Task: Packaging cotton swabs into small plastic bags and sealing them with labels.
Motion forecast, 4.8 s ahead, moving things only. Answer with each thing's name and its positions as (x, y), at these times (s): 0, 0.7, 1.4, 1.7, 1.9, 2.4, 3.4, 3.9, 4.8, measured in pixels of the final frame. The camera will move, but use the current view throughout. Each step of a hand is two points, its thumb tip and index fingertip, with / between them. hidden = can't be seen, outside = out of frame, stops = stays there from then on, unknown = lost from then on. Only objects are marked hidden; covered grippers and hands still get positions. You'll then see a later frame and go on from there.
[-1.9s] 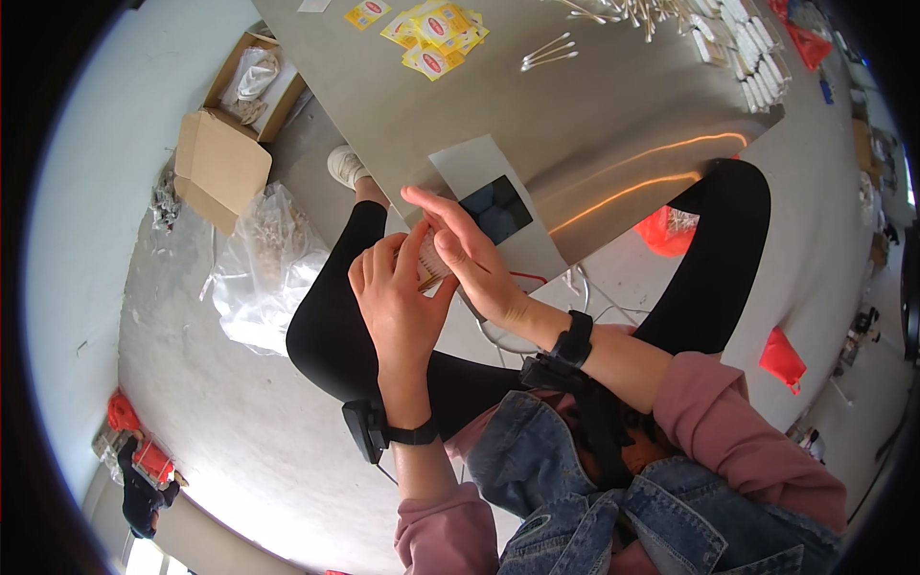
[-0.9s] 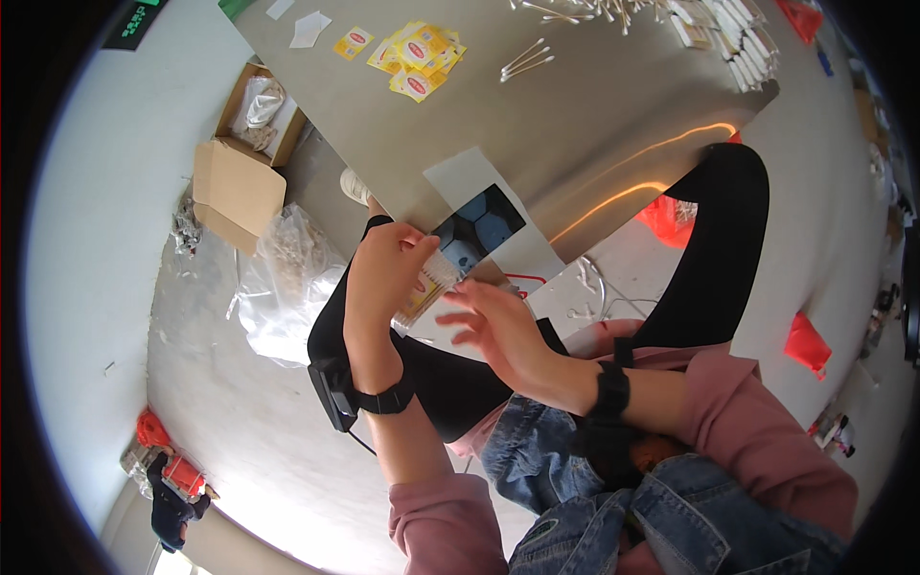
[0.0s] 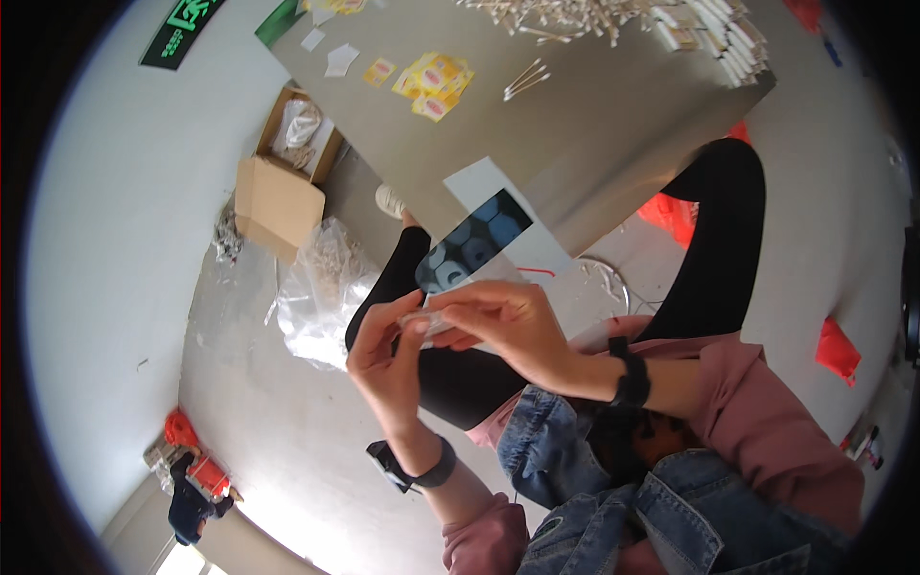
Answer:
bag of cotton swabs with yellow label: (427, 323) (534, 233) (538, 229) (534, 228) (541, 228) (539, 227) (539, 231) (531, 230) (545, 223)
left hand: (425, 317)/(413, 299) (532, 233)/(529, 224) (534, 235)/(524, 219) (535, 236)/(526, 220) (533, 235)/(530, 222) (531, 234)/(526, 222) (527, 238)/(526, 231) (513, 244)/(509, 231) (542, 231)/(542, 220)
right hand: (448, 311)/(431, 300) (550, 221)/(538, 216) (553, 224)/(538, 214) (556, 220)/(548, 218) (557, 218)/(550, 220) (555, 214)/(548, 218) (555, 218)/(548, 220) (555, 218)/(546, 216) (559, 222)/(553, 220)

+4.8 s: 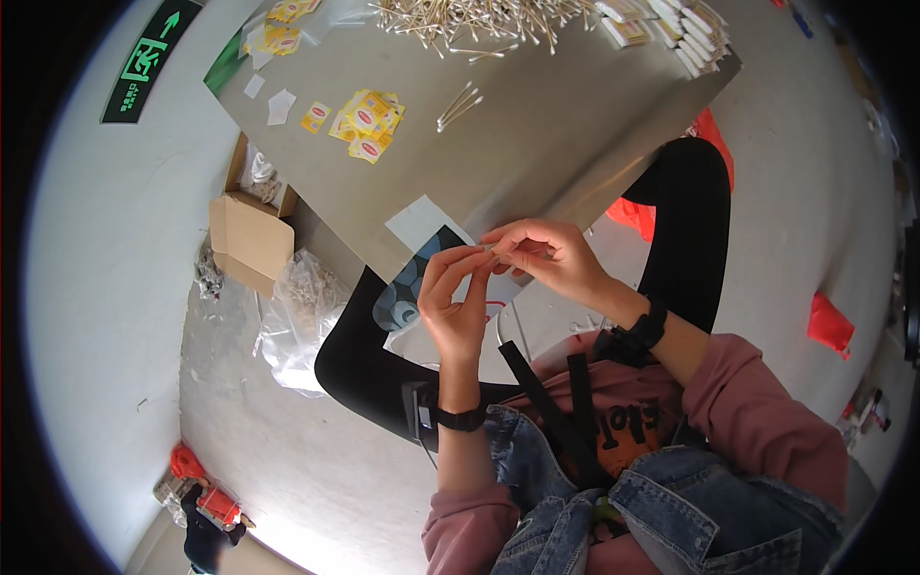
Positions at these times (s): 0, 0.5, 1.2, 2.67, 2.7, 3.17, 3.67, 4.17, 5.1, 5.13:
bag of cotton swabs with yellow label: (490, 254) (484, 267) (484, 270) (513, 245) (516, 250) (544, 337) (537, 349) (525, 296) (519, 305) (519, 306)
left hand: (489, 262)/(487, 252) (479, 271)/(475, 268) (482, 284)/(477, 277) (505, 259)/(499, 254) (505, 258)/(500, 253) (508, 288)/(505, 292) (506, 314)/(511, 318) (509, 304)/(499, 301) (527, 333)/(517, 329) (524, 335)/(513, 332)
right hand: (505, 253)/(498, 250) (489, 258)/(487, 258) (499, 266)/(490, 263) (542, 233)/(532, 232) (543, 232)/(532, 231) (539, 278)/(541, 279) (533, 308)/(533, 308) (544, 283)/(540, 278) (553, 306)/(555, 305) (554, 306)/(556, 304)

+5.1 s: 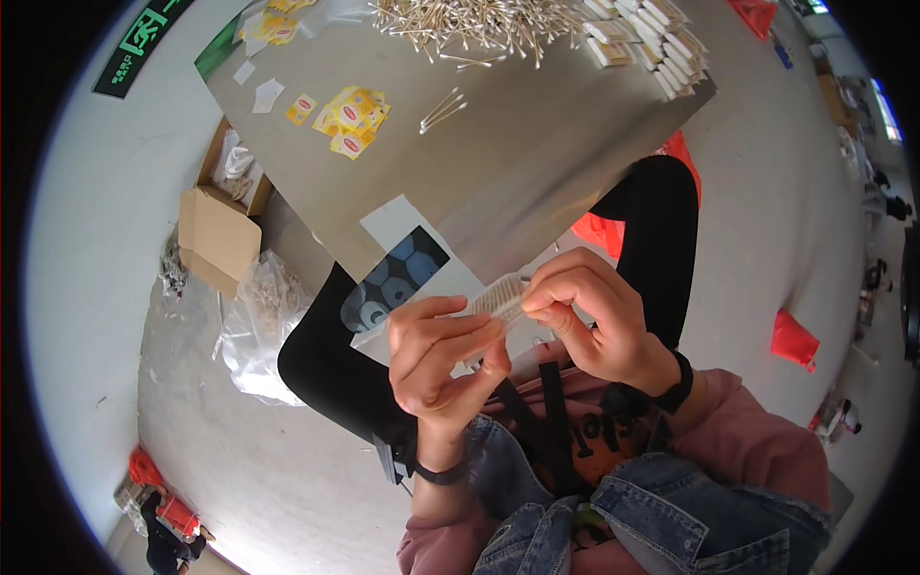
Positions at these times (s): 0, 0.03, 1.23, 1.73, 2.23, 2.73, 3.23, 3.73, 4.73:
bag of cotton swabs with yellow label: (497, 300) (498, 302) (511, 276) (488, 255) (480, 241) (482, 238) (482, 231) (495, 233) (494, 243)
left hand: (504, 331)/(495, 325) (500, 333)/(491, 328) (511, 328)/(500, 323) (496, 276)/(488, 258) (483, 262)/(477, 254) (474, 256)/(467, 248) (473, 254)/(448, 228) (489, 244)/(485, 234) (493, 253)/(487, 228)
right hand: (533, 301)/(535, 300) (534, 301)/(536, 298) (548, 308)/(549, 306) (519, 254)/(513, 252) (509, 246)/(506, 240) (507, 234)/(503, 234) (505, 222)/(500, 219) (505, 234)/(508, 230) (513, 242)/(501, 224)

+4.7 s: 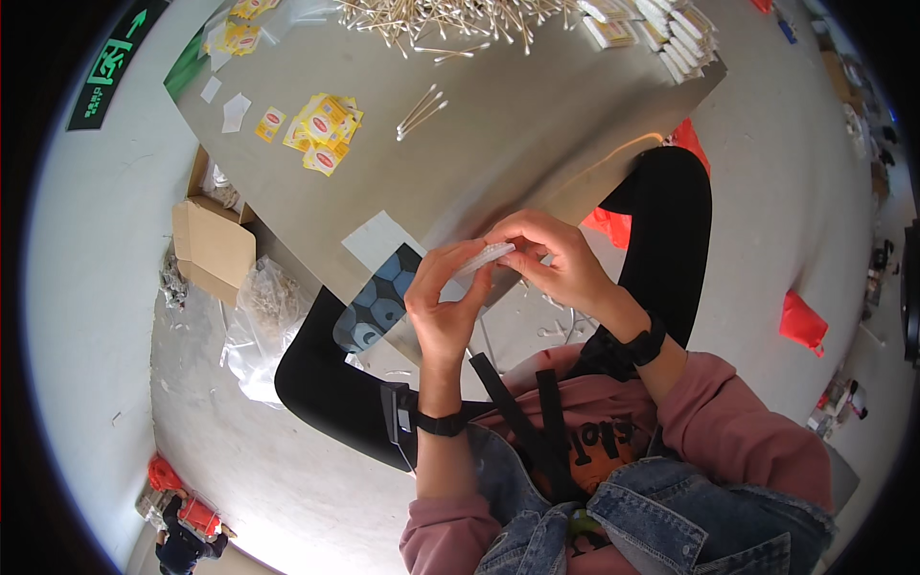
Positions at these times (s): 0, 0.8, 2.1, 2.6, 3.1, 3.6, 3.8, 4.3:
bag of cotton swabs with yellow label: (486, 257) (480, 254) (493, 385) (521, 433) (519, 458) (533, 433) (540, 423) (552, 370)
left hand: (486, 266)/(477, 242) (476, 267)/(467, 258) (525, 402)/(471, 364) (545, 435)/(512, 416) (560, 454)/(527, 436) (551, 441)/(509, 410) (551, 431)/(516, 404) (574, 394)/(535, 353)
right hand: (506, 255)/(492, 238) (496, 253)/(498, 253) (531, 349)/(497, 335) (535, 414)/(520, 394) (533, 435)/(514, 415) (540, 422)/(530, 397) (546, 412)/(532, 386) (564, 360)/(545, 318)

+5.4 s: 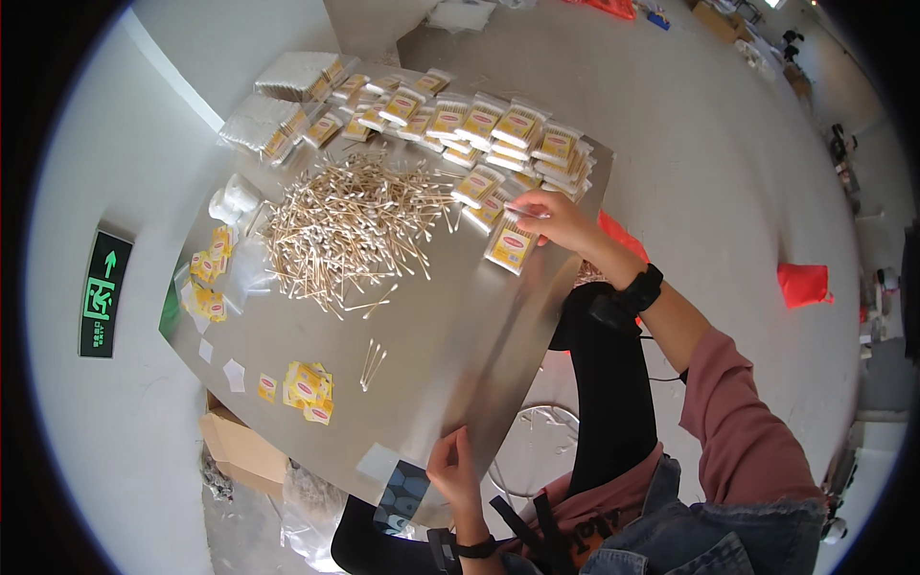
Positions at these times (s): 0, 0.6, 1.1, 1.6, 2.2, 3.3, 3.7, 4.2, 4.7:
bag of cotton swabs with yellow label: (512, 241) (526, 252) (530, 242) (513, 235) stops
small empty clear plastic bag: (250, 269) (250, 269) (250, 269) (250, 269) (261, 282) (458, 525) (474, 555) outside outside
small empty clear plastic bag: hidden hidden hidden hidden (264, 278) (464, 491) (419, 488) (331, 474) (331, 474)
left hand: (460, 432)/(461, 430) (463, 432)/(465, 431) (470, 430)/(471, 429) (382, 462)/(382, 454) (320, 469)/(324, 462) (430, 533)/(430, 518) (445, 563)/(445, 552) outside outside
right hand: (516, 223)/(509, 207) (529, 282)/(526, 228) (536, 269)/(532, 236) (471, 263)/(458, 235) (267, 279)/(257, 275) (447, 484)/(446, 481) (432, 516)/(418, 489) (510, 532)/(490, 539) outside

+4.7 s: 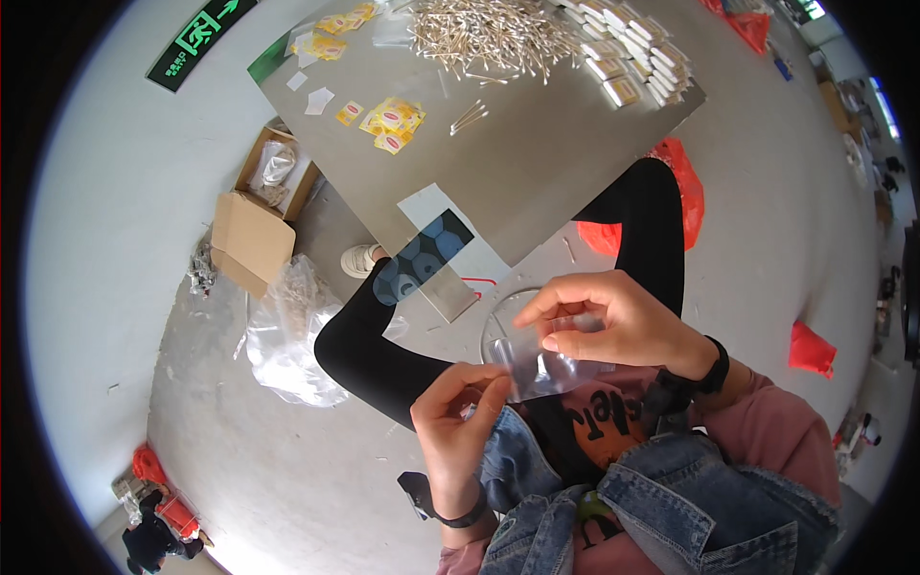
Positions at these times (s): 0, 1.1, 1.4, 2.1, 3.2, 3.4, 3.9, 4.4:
small empty clear plastic bag: (523, 356) (505, 341) (528, 350) (540, 322) (529, 273) (530, 269) (533, 271) (476, 313)
left hand: (498, 380)/(494, 368) (538, 374)/(533, 372) (532, 356)/(525, 348) (546, 317)/(530, 312) (522, 285)/(528, 288) (521, 284)/(524, 291) (542, 290)/(536, 296) (512, 353)/(495, 353)
right hand: (549, 345)/(523, 324) (530, 359)/(537, 353) (533, 344)/(540, 334) (560, 310)/(537, 307) (545, 275)/(534, 260) (538, 281)/(532, 274) (552, 267)/(547, 268) (529, 306)/(493, 304)

